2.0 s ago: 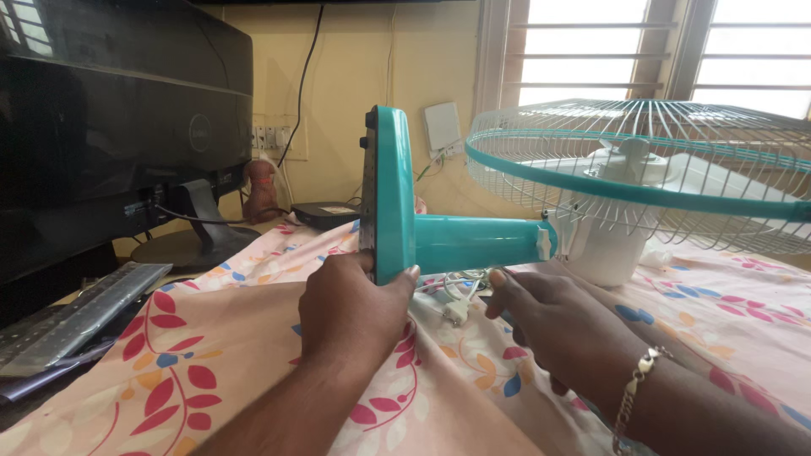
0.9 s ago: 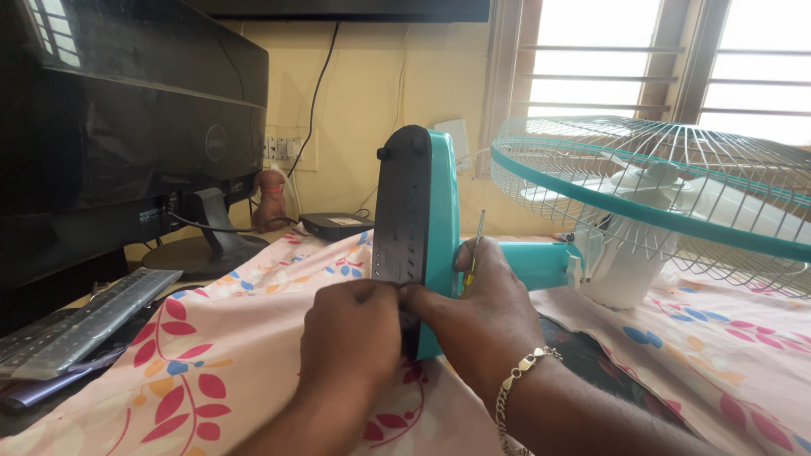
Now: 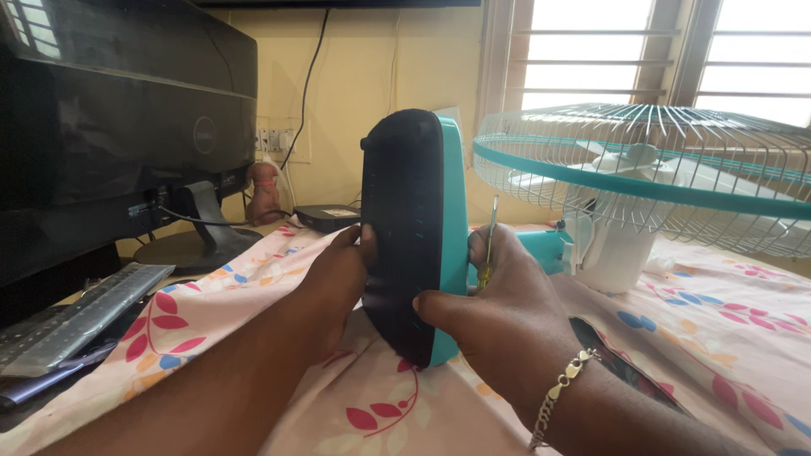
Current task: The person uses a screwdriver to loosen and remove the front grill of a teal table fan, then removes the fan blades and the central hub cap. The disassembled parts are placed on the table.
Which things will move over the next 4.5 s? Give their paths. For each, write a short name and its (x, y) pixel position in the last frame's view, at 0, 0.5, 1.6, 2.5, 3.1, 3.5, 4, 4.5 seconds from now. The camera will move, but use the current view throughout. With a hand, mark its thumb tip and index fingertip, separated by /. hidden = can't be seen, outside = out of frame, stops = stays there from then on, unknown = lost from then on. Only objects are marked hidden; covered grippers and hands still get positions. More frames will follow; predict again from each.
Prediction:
teal table fan: (577, 209) (565, 210) (562, 197) (579, 217) (573, 218) (573, 208) (555, 188) (541, 187)
yellow-handled screwdriver: (488, 260) (515, 253) (500, 237) (674, 310) (804, 364) (790, 343) (692, 310) (655, 312)
left hand: (375, 225)/(371, 227) (399, 240)/(401, 233) (476, 212)/(437, 187) (400, 202)/(367, 189) (400, 241)/(355, 219) (480, 238)/(388, 218) (554, 188)/(525, 235) (526, 187)/(503, 220)
right hand: (422, 306)/(456, 267) (448, 311)/(478, 258) (433, 270)/(461, 233) (652, 274)/(651, 269) (717, 265)/(704, 288) (732, 251)/(712, 288) (677, 239)/(672, 274) (655, 243)/(611, 273)

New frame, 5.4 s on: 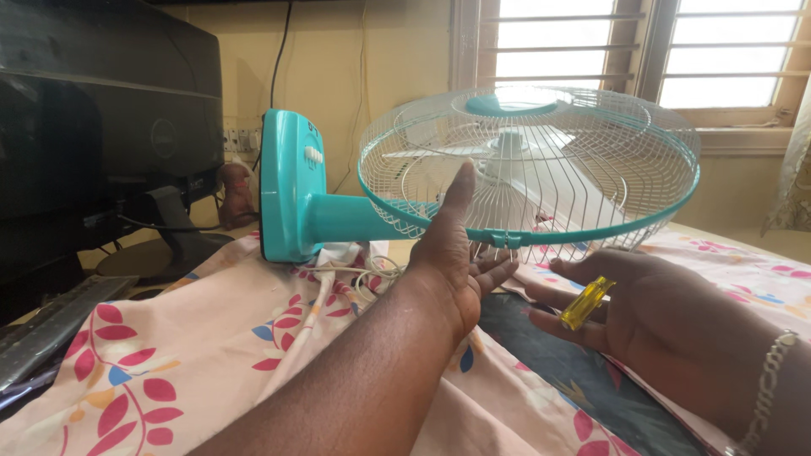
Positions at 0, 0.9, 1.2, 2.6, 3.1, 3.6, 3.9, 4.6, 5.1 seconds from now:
yellow-handled screwdriver: (588, 301) (589, 257) (591, 247) (575, 248) (582, 242) (575, 240) (568, 250) (596, 252) (572, 246)
left hand: (467, 167)/(472, 210) (463, 156)/(462, 207) (462, 152)/(464, 214) (463, 163)/(463, 221) (466, 161)/(469, 219) (464, 163)/(460, 221) (415, 188)/(426, 249) (394, 206)/(408, 261) (388, 209)/(402, 262)
right hand: (579, 255)/(559, 269) (590, 277)/(592, 251) (585, 265)/(593, 239) (606, 245)/(592, 250) (610, 249)/(595, 234) (587, 246)/(587, 237) (588, 250)/(581, 270) (579, 262)/(593, 256) (596, 245)/(585, 249)

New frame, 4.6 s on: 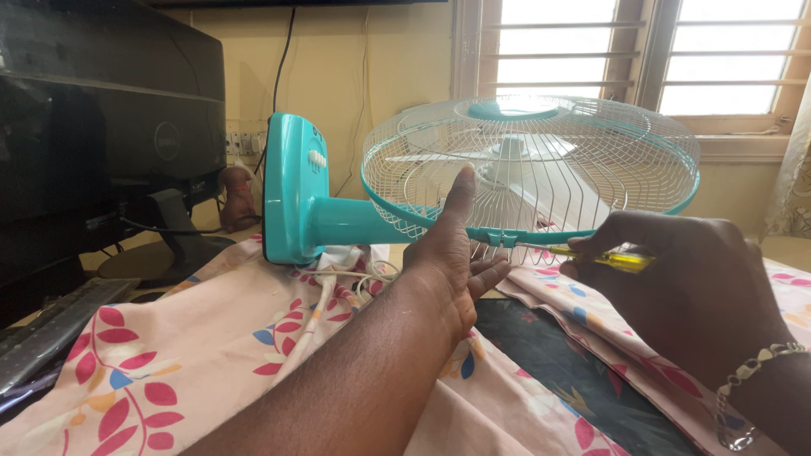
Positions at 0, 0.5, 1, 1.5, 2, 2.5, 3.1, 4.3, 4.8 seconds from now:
yellow-handled screwdriver: (596, 256) (573, 251) (590, 246) (589, 257) (598, 254) (598, 256) (597, 258) (601, 254) (586, 251)
left hand: (395, 208)/(409, 264) (389, 212)/(403, 265) (386, 212)/(401, 265) (389, 208)/(403, 261) (401, 203)/(412, 256) (453, 180)/(456, 236) (475, 173)/(473, 227) (495, 230)/(494, 249) (490, 238)/(499, 248)
right hand: (579, 266)/(594, 260) (596, 249)/(585, 253) (588, 263)/(599, 251) (585, 282)/(600, 270) (598, 267)/(595, 252) (584, 273)/(602, 265) (600, 276)/(602, 248) (587, 272)/(610, 259) (613, 261)/(609, 247)

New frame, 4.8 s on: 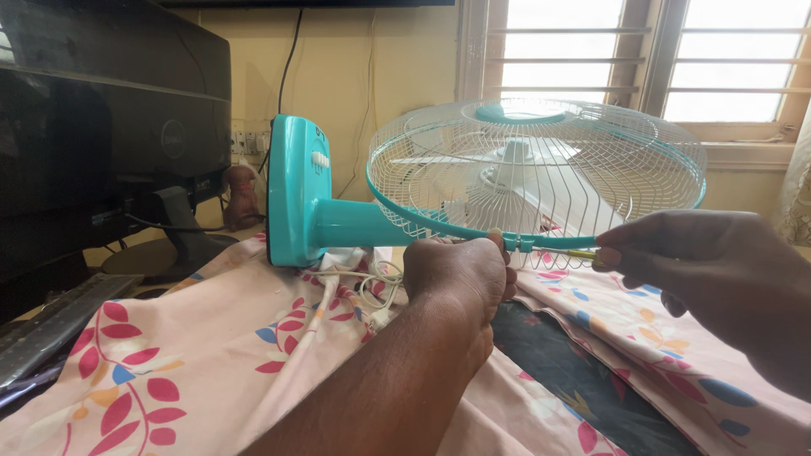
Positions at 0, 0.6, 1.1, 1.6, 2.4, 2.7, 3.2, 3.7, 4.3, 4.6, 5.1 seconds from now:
yellow-handled screwdriver: (590, 256) (605, 245) (610, 254) (613, 262) (619, 265) (622, 260) (624, 264) (603, 258) (603, 257) (621, 255) (614, 252)
left hand: (494, 242)/(504, 252) (494, 245)/(501, 256) (495, 244)/(503, 255) (506, 215)/(514, 242) (510, 231)/(525, 259) (521, 231)/(520, 257) (523, 230)/(530, 253) stops
right hand: (617, 267)/(613, 253) (603, 256)/(607, 248) (613, 278)/(620, 260) (601, 282)/(611, 260) (606, 282)/(612, 264) (610, 275)/(614, 261) (613, 279)/(621, 266) (618, 264)/(620, 260) (620, 247)/(619, 272) (623, 281)/(632, 264) (632, 254)/(625, 241)

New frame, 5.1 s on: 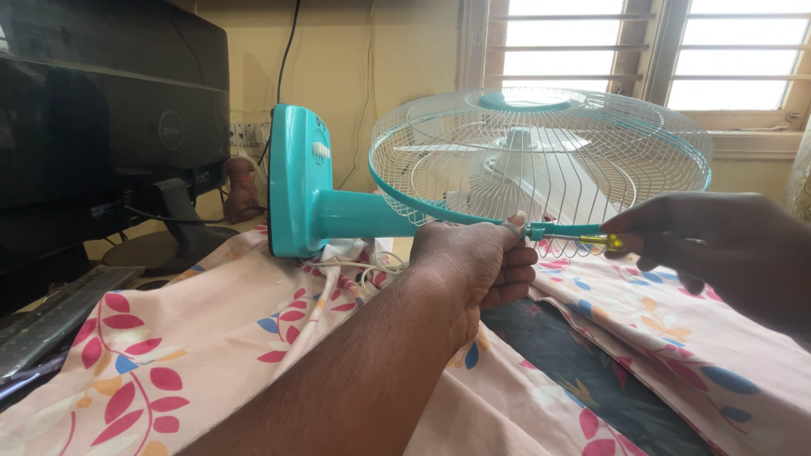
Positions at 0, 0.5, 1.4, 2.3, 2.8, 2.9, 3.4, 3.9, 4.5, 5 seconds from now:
left hand: (522, 219)/(525, 241) (521, 219)/(525, 237) (489, 216)/(524, 243) (492, 219)/(526, 244) (498, 219)/(523, 238) (501, 219)/(523, 236) (506, 221)/(528, 234) (506, 224)/(525, 239) (510, 220)/(524, 241) (518, 222)/(527, 237)
right hand: (630, 242)/(623, 230) (617, 267)/(629, 250) (627, 257)/(637, 240) (617, 258)/(635, 241) (637, 238)/(636, 224) (629, 255)/(637, 231) (609, 260)/(621, 247) (620, 256)/(624, 227) (635, 244)/(626, 234) (620, 272)/(640, 245)

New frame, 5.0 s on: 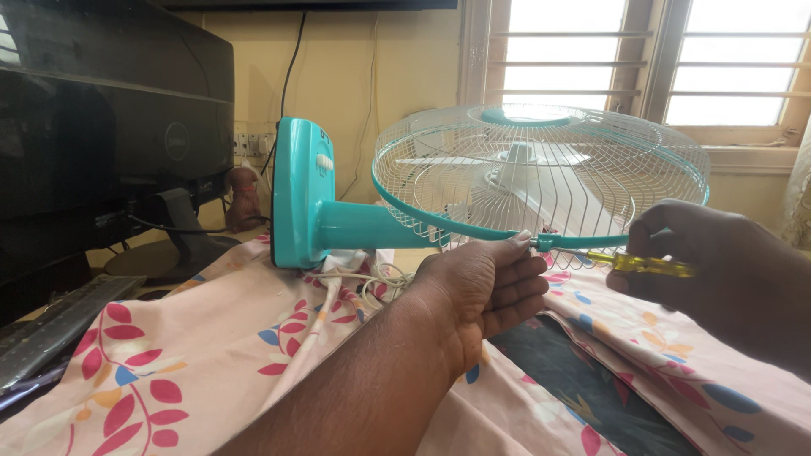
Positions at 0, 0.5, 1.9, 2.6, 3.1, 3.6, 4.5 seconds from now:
yellow-handled screwdriver: (622, 262) (621, 267) (617, 268) (618, 264) (621, 265) (616, 279) (613, 262)
left hand: (522, 239)/(531, 253) (518, 241)/(526, 257) (519, 235)/(525, 260) (522, 245)/(526, 263) (521, 245)/(526, 264) (519, 247)/(526, 266) (493, 235)/(522, 266)
right hand: (624, 289)/(644, 262) (624, 282)/(639, 257) (611, 290)/(624, 271) (636, 284)/(641, 254) (635, 281)/(634, 268) (625, 302)/(634, 272) (634, 271)/(636, 259)

